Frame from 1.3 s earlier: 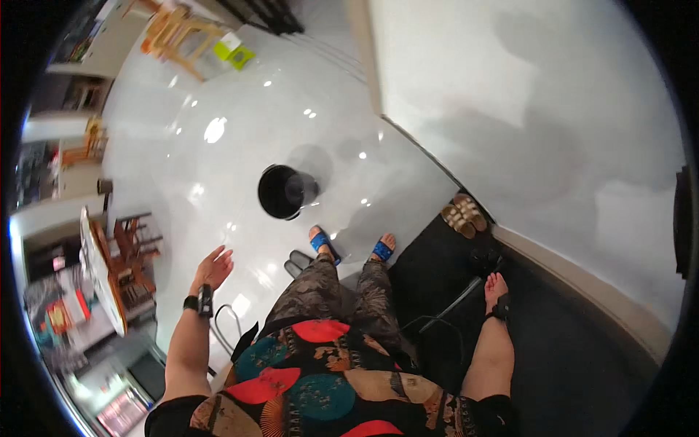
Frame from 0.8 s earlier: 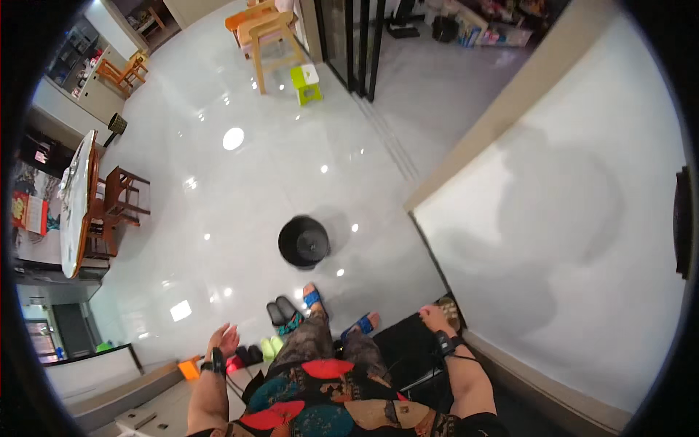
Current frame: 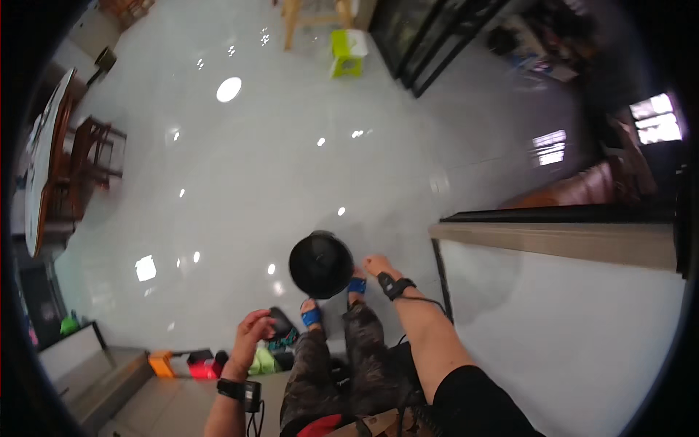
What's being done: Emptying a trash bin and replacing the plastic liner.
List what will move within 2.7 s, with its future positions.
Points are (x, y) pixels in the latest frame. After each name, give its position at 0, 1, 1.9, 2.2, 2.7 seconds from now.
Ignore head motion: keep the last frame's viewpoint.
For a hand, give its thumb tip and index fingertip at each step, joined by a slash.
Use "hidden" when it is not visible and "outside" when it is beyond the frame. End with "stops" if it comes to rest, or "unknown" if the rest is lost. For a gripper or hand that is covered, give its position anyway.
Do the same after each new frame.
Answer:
black plastic trash bin: (321, 264) (306, 259) (160, 285) (138, 336) (125, 370)
left hand: (262, 323)/(267, 316) (267, 298)/(271, 298) (185, 362)/(183, 354) (168, 383)/(169, 377) (152, 399)/(156, 399)
right hand: (361, 263)/(363, 266) (351, 273)/(358, 279) (425, 191)/(404, 185) (361, 176)/(344, 168) (78, 174)/(80, 167)

